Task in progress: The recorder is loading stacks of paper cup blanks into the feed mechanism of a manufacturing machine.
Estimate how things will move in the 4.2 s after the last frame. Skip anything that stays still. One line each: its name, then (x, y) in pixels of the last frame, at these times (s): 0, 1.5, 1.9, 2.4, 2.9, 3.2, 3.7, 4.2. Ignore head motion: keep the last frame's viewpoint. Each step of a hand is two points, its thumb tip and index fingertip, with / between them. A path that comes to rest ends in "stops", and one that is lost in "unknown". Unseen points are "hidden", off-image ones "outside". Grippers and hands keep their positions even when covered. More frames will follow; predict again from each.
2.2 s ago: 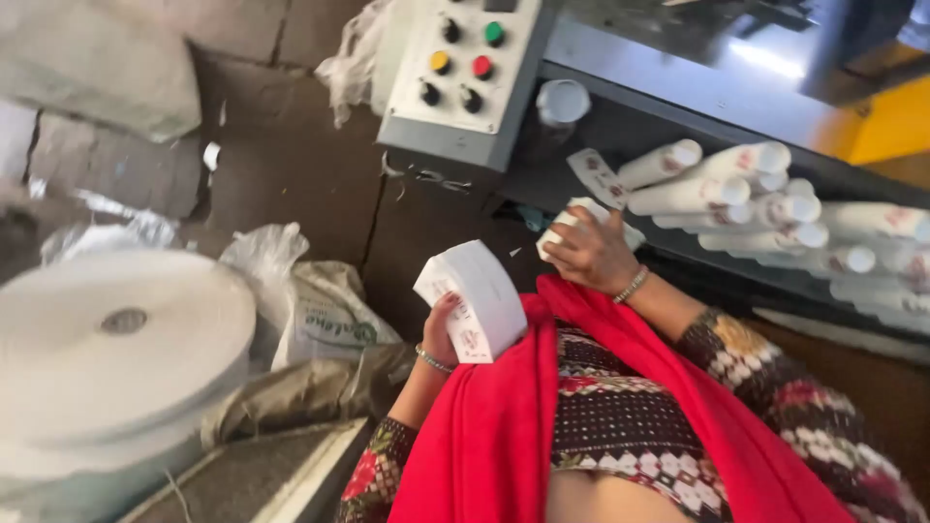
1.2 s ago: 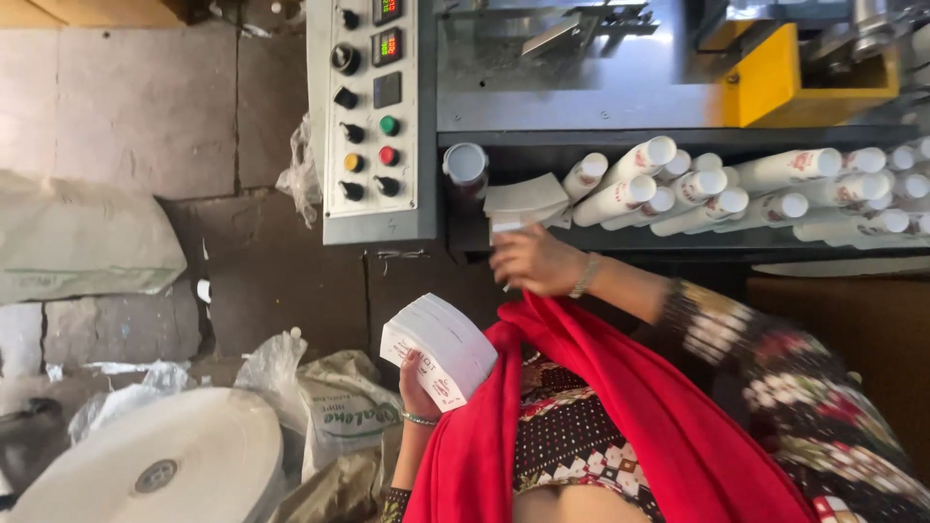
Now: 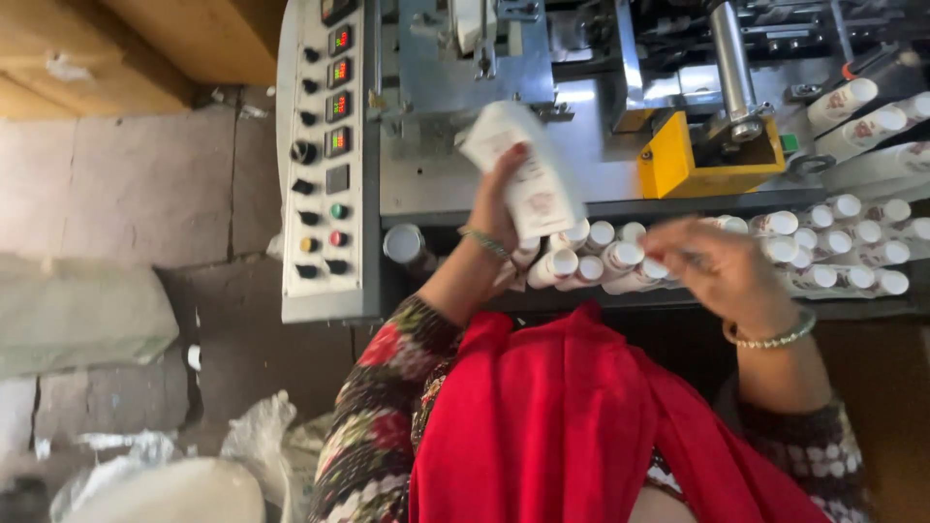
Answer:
thick stack of printed cup blanks: (523, 171) (594, 139) (599, 140) (607, 157) (607, 157) (605, 142) (597, 139) (596, 136)
left hand: (519, 153)/(532, 145) outside outside outside outside outside outside outside
right hand: (659, 257)/(647, 246) (593, 171)/(612, 146) (593, 172)/(612, 149) (596, 174)/(612, 149) (596, 172)/(614, 148) (596, 173)/(614, 150) (598, 172)/(618, 144) (586, 171)/(611, 144)

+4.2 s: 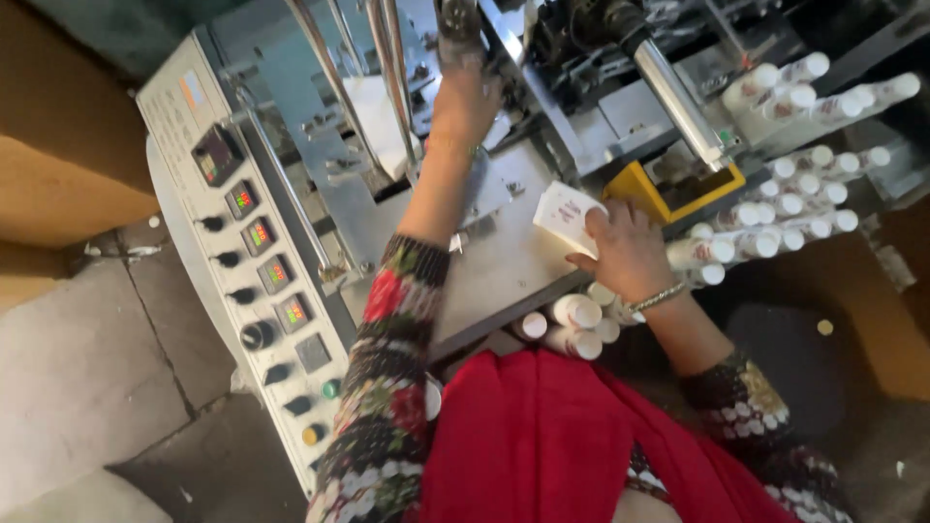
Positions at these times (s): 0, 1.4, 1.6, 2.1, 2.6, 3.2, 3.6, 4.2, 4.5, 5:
thick stack of printed cup blanks: (571, 219) (587, 231) stops
small stack of printed cup blanks: hidden (520, 383) (503, 373) (502, 349) (463, 316) (457, 319) (457, 319) (457, 319) (469, 299) (465, 320)
thin bunch of cup blanks: hidden hidden hidden hidden hidden (527, 395) (585, 431) (492, 362) hidden hidden
left hand: (498, 82)/(478, 65) (533, 398)/(520, 370) (520, 383)/(515, 363) (493, 351)/(496, 341) (440, 301)/(430, 295) (533, 410)/(542, 392) (589, 440)/(571, 405) (495, 374)/(493, 373) (471, 318)/(444, 287) (473, 325)/(466, 318)
right hand: (577, 258)/(593, 227) (539, 398)/(525, 374) (497, 371)/(527, 354) (514, 334)/(506, 312) (576, 232)/(590, 217) (555, 398)/(562, 386) (621, 467)/(597, 432) (527, 366)/(502, 347) (482, 286)/(477, 269) (581, 232)/(597, 208)

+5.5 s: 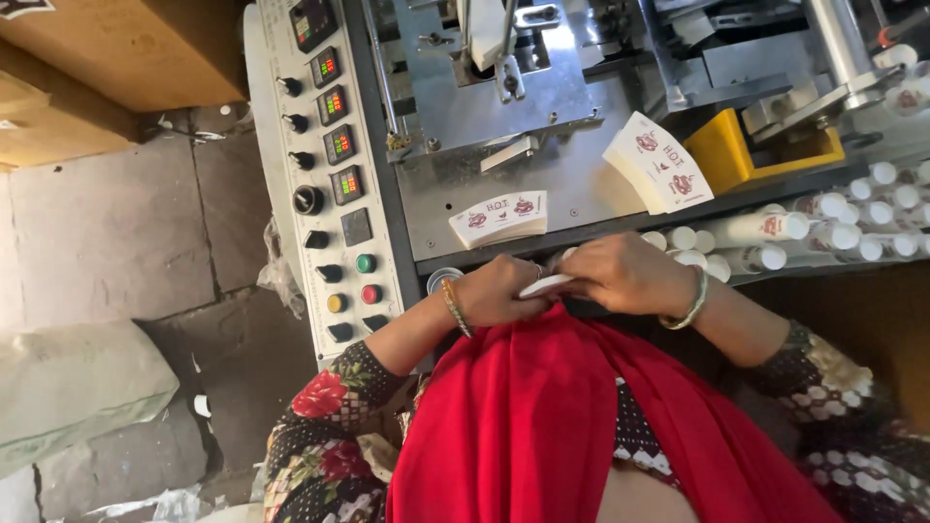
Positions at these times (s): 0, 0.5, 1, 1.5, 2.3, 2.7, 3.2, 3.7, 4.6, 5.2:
thin bunch of cup blanks: (545, 285) (535, 286) (508, 220) hidden hidden hidden hidden hidden hidden hidden
thin bunch of cup blanks: hidden hidden hidden (629, 141) (543, 284) (529, 286) (513, 272) hidden hidden hidden
thin bunch of cup blanks: hidden hidden hidden hidden hidden hidden hidden hidden (542, 267) (520, 287)
left hand: (543, 306)/(545, 292) (545, 310)/(533, 279) (501, 241)/(502, 232) (503, 240)/(485, 202) (537, 304)/(537, 290) (542, 308)/(532, 285) (522, 287)/(510, 276) (509, 239)/(487, 202) (528, 285)/(535, 275) (524, 307)/(521, 282)
right hand: (570, 298)/(568, 277) (543, 298)/(550, 270) (512, 239)/(516, 197) (602, 178)/(612, 156) (565, 298)/(558, 271) (556, 291)/(545, 271) (503, 257)/(533, 253) (515, 207)/(520, 188) (569, 293)/(563, 259) (546, 294)/(544, 277)

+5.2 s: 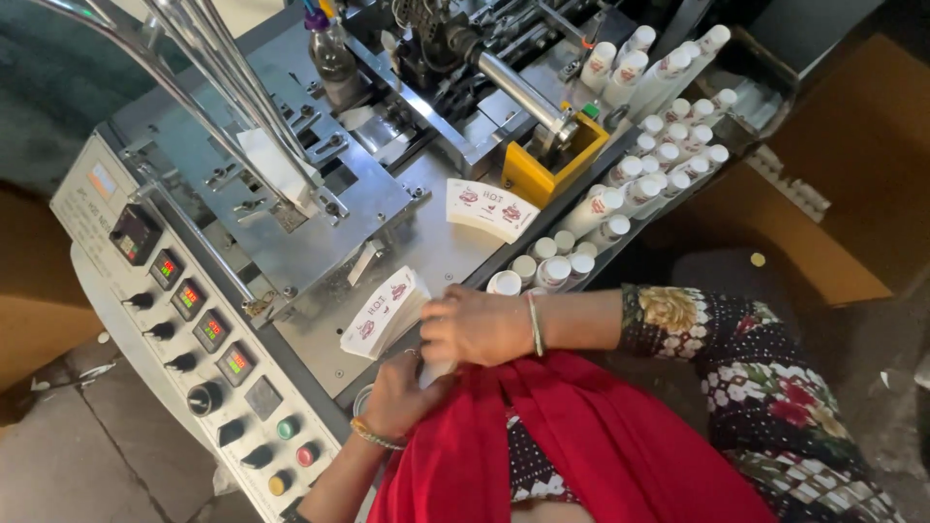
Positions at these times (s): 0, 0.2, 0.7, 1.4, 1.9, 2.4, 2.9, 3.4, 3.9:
small stack of printed cup blanks: (384, 312) (384, 312) (384, 312) (395, 313) (365, 325) (371, 310) (332, 278) (274, 201) hidden
thin bunch of cup blanks: (434, 370) (430, 361) (373, 298) hidden hidden hidden hidden hidden hidden
left hand: (452, 383)/(440, 361) (444, 369)/(436, 350) (379, 314)/(381, 314) (393, 334)/(381, 298) (403, 342)/(367, 305) (351, 325)/(352, 291) (346, 239)/(305, 202) (255, 263)/(165, 225) (252, 362)/(252, 361)
right hand: (455, 367)/(444, 355) (418, 362)/(441, 334) (386, 298)/(368, 284) (426, 326)/(403, 290) (385, 362)/(346, 292) (403, 323)/(391, 278) (364, 281)/(359, 281) (344, 212)/(350, 185) unknown

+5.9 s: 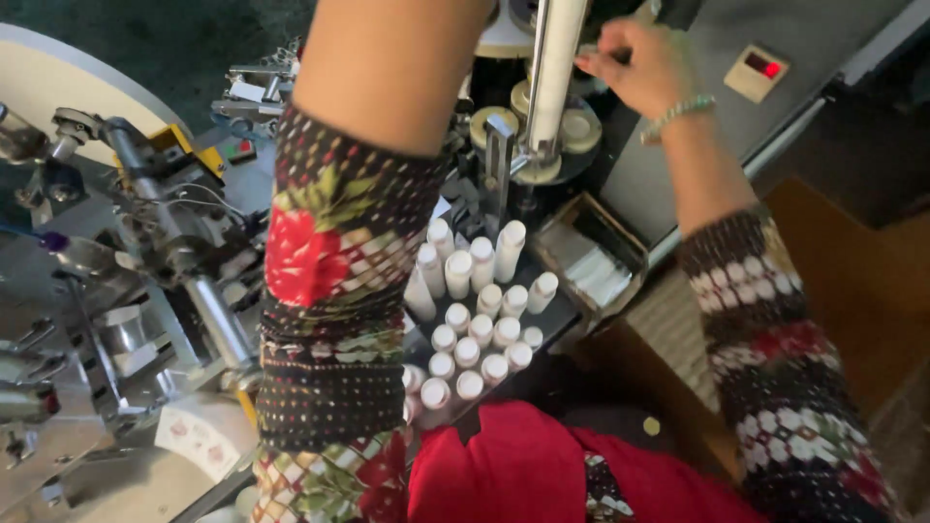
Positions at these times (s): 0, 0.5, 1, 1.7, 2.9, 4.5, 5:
tall stack of nested paper cups: hidden hidden (388, 375) (465, 431) (488, 442) (472, 442) (472, 442)

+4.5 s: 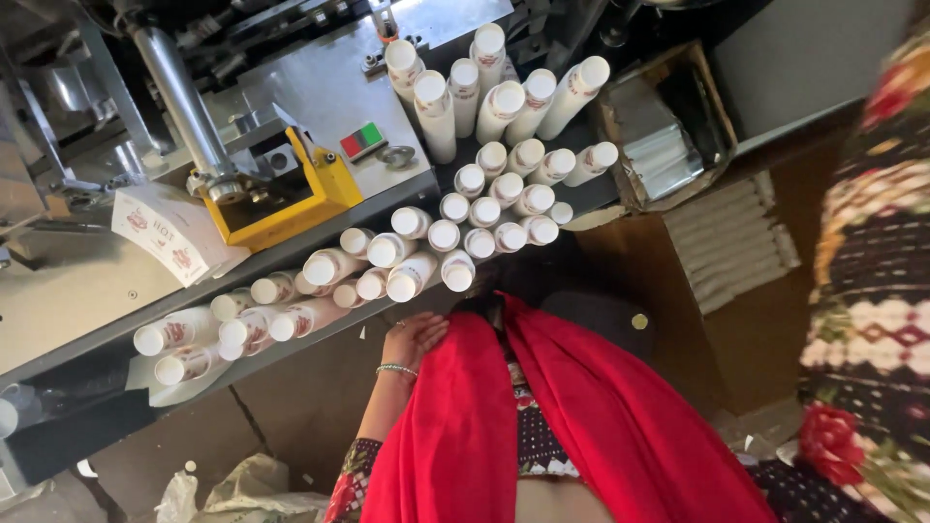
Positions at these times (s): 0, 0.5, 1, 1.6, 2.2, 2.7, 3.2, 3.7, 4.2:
tall stack of nested paper cups: hidden (856, 133) (616, 183) (603, 166) (616, 165) (556, 252) stops
left hand: (421, 322)/(429, 314) (430, 324)/(437, 319) (435, 316)/(443, 313) (433, 320)/(441, 316) (431, 326)/(438, 322) (348, 327)/(356, 327) (43, 386)/(76, 373) (10, 381)/(41, 377) outside/(9, 411)

